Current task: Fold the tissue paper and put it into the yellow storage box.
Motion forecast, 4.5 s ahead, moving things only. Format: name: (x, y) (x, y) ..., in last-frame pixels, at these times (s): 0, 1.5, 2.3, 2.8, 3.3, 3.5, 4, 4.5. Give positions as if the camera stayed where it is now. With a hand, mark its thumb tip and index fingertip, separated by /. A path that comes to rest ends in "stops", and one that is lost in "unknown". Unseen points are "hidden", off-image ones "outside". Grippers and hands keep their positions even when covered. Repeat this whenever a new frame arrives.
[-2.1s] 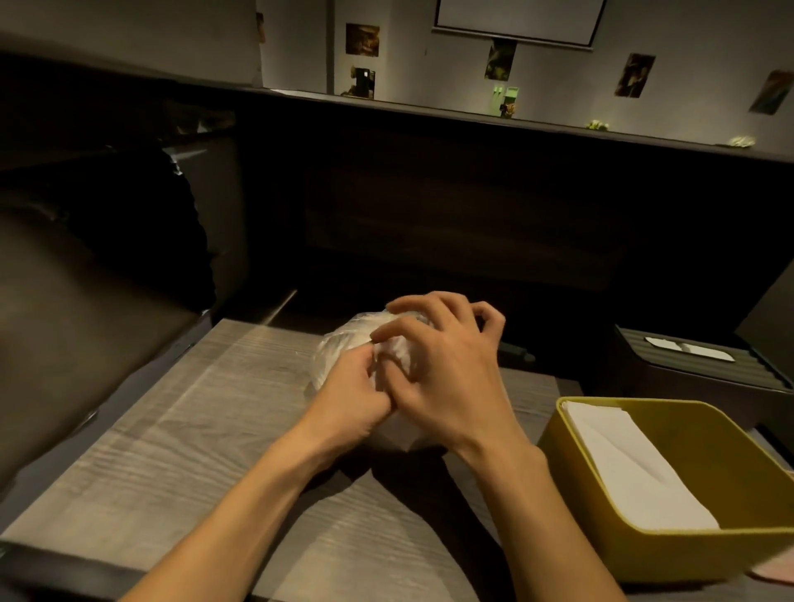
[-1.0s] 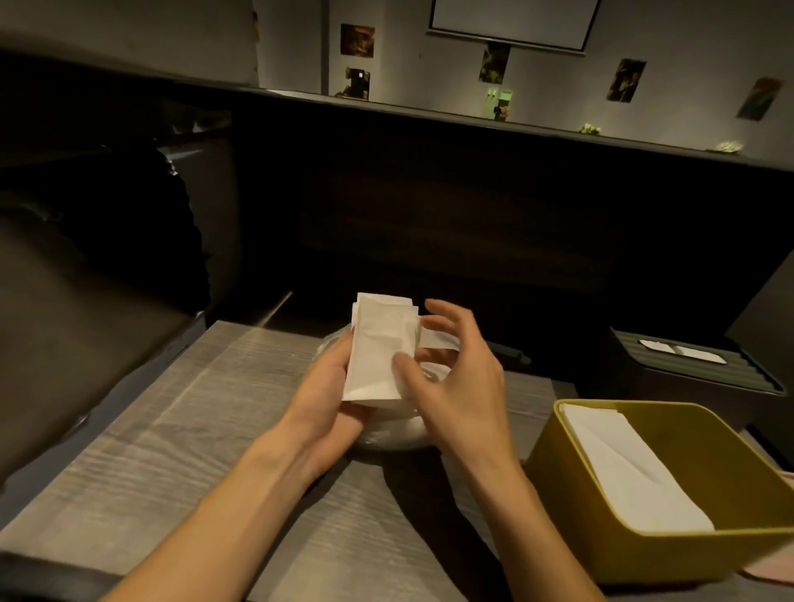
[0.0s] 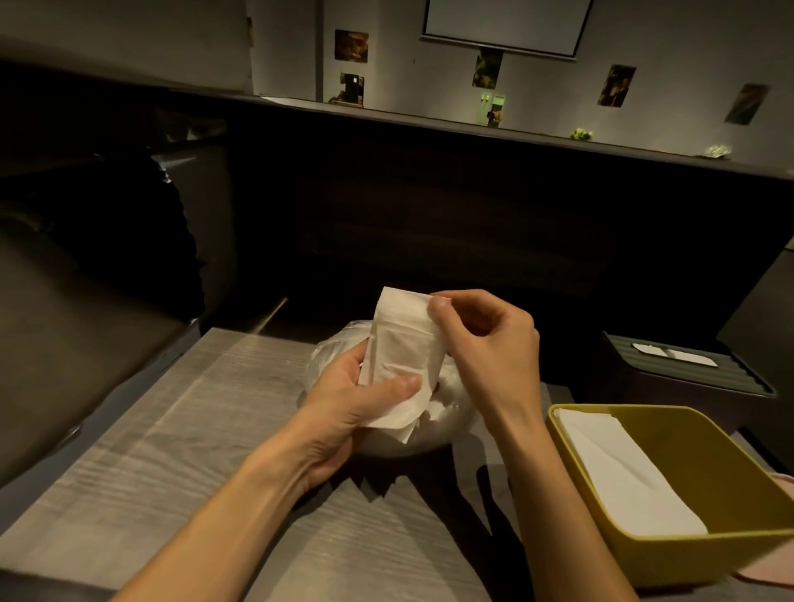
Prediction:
stack of folded white tissues: (402, 360) (405, 335) (393, 351) (374, 362) (375, 351) (385, 404) (379, 492) (374, 521)
left hand: (420, 388)/(414, 345) (387, 351)/(395, 326) (397, 352)/(409, 345) (353, 336)/(397, 341) (365, 345)/(378, 327) (368, 435)/(368, 379) (380, 516)/(359, 420) (345, 451)/(353, 456)
right hand: (437, 297)/(433, 293) (420, 236)/(409, 237) (470, 133)/(460, 131) (415, 308)/(409, 305) (386, 392)/(410, 348) (432, 430)/(453, 381) (423, 514)/(437, 455) (388, 538)/(402, 480)

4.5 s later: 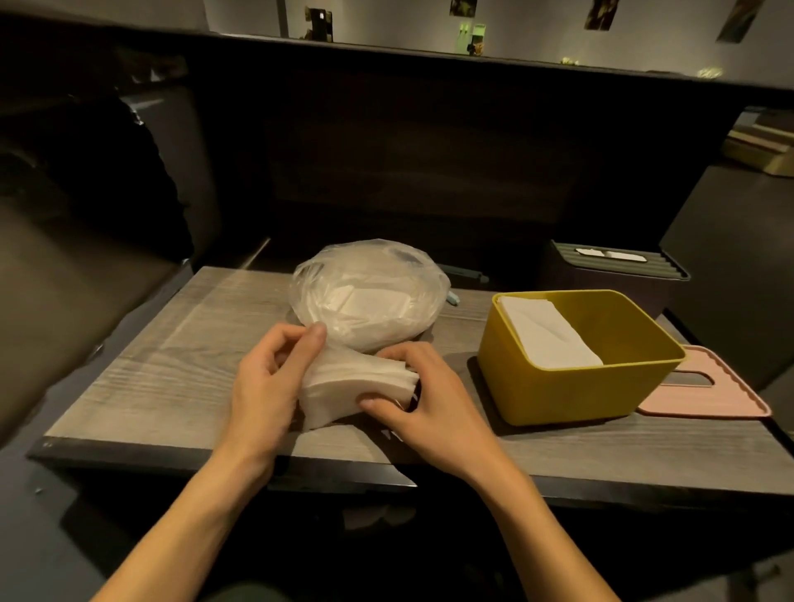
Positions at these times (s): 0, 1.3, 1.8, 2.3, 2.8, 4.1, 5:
stack of folded white tissues: (352, 385) (379, 383) (381, 378) (378, 378) (396, 357) (582, 352) (582, 359)
left hand: (322, 330)/(331, 339) (373, 396)/(359, 331) (377, 394)/(355, 322) (361, 392)/(345, 326) (373, 352)/(387, 327) (570, 309)/(571, 268) (452, 243)/(467, 237)
right hand: (365, 399)/(374, 359) (402, 391)/(405, 336) (405, 381)/(408, 338) (416, 379)/(409, 346) (422, 359)/(416, 327) (594, 344)/(589, 333) (466, 258)/(458, 249)

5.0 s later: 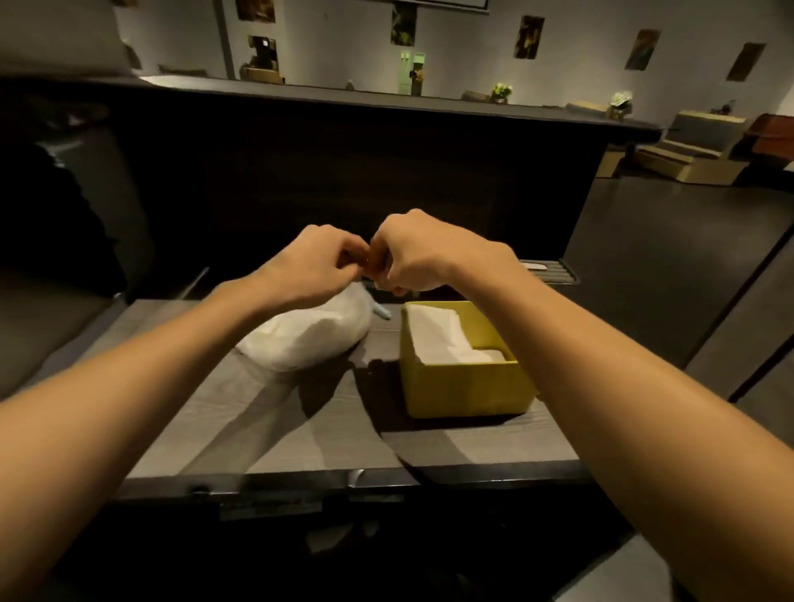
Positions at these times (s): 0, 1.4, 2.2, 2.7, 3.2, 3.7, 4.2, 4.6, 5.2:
stack of folded white tissues: hidden hidden (280, 313) (268, 286) (271, 313) (238, 303) (201, 314) (200, 308) (262, 268)
left hand: (363, 265)/(377, 258) (278, 358)/(266, 269) (258, 333)/(254, 265) (206, 267)/(258, 264) (275, 324)/(291, 320) (229, 281)/(259, 276) (190, 303)/(215, 290) (187, 297)/(213, 283) (247, 267)/(277, 261)
right hand: (377, 277)/(370, 269) (306, 356)/(280, 291) (299, 309)/(278, 300) (279, 254)/(275, 247) (291, 256)/(283, 245) (284, 260)/(281, 244) (289, 325)/(260, 297) (282, 312)/(264, 302) (282, 243)/(277, 236)

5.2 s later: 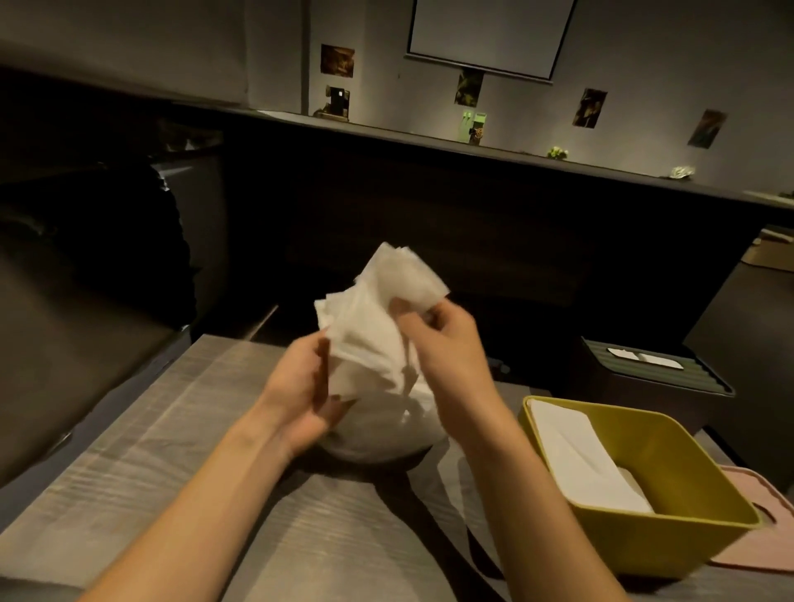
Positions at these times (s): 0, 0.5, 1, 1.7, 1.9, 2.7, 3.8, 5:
stack of folded white tissues: (367, 329) (369, 354) (370, 349) (355, 349) (347, 346) (372, 335) (355, 355) (357, 347)
left hand: (350, 326)/(381, 321) (382, 376)/(380, 338) (359, 363)/(371, 324) (355, 337)/(363, 314) (326, 327)/(346, 314) (334, 332)/(349, 322) (354, 338)/(346, 319) (361, 342)/(373, 321)
right hand: (397, 304)/(391, 295) (404, 326)/(398, 313) (478, 307)/(480, 291) (401, 336)/(388, 326) (400, 329)/(390, 323) (454, 311)/(445, 290) (391, 338)/(381, 325) (395, 347)/(405, 330)

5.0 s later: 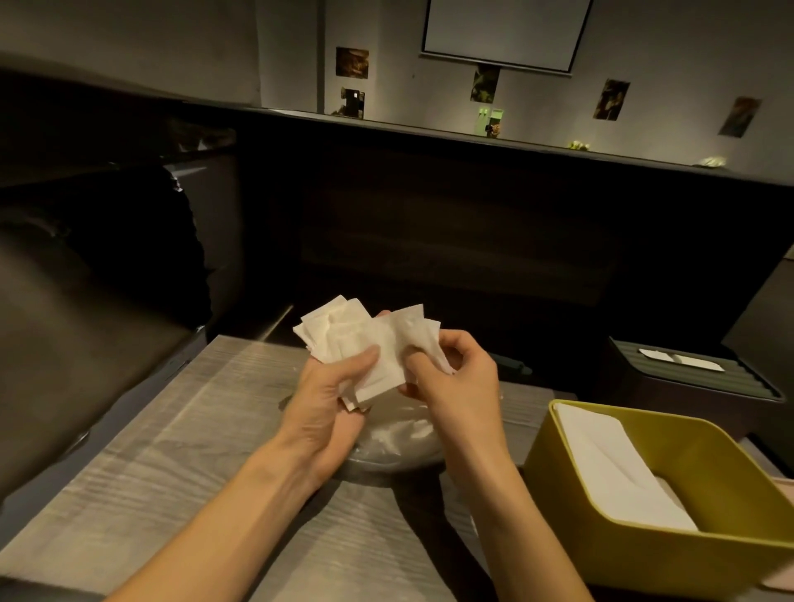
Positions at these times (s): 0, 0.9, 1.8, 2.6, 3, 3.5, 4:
stack of folded white tissues: (370, 349) (378, 365) (373, 364) (355, 356) (366, 357) (381, 386) (377, 382)
left hand: (374, 344)/(386, 322) (365, 324)/(407, 334) (348, 325)/(392, 331) (378, 339)/(387, 326) (352, 334)/(381, 331) (372, 339)/(403, 351) (380, 344)/(397, 345)
right hand: (409, 349)/(419, 332) (386, 345)/(412, 293) (366, 371)/(393, 316) (367, 362)/(386, 333) (425, 328)/(417, 322) (443, 318)/(430, 303) (391, 349)/(437, 282)

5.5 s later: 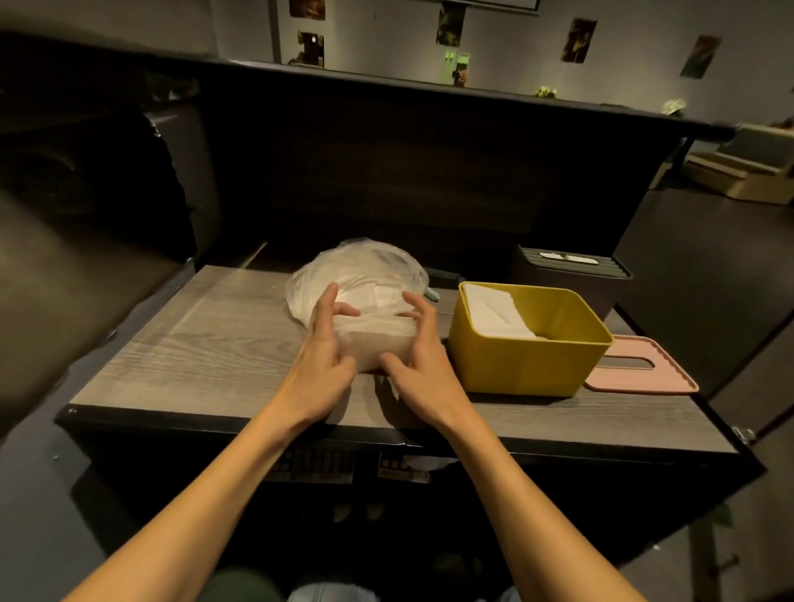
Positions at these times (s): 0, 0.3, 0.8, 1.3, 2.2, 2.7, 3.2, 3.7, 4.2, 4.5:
stack of folded white tissues: (372, 341) (376, 341) (365, 345) (361, 329) (471, 313) (476, 311) (476, 323) (483, 307) (505, 321) (505, 321)
left hand: (349, 361)/(341, 283) (363, 357)/(361, 299) (349, 343)/(313, 284) (343, 318)/(339, 277) (497, 270)/(494, 270) (495, 290)/(502, 288) (494, 302)/(491, 306) (480, 263)/(485, 256) (340, 276)/(349, 267) (315, 270)/(339, 253)
right hand: (381, 359)/(398, 291) (385, 342)/(405, 291) (389, 339)/(387, 314) (395, 327)/(387, 282) (521, 310)/(521, 302) (494, 327)/(492, 329) (489, 337)/(491, 341) (505, 297)/(494, 311) (366, 293)/(352, 282) (361, 282)/(360, 248)

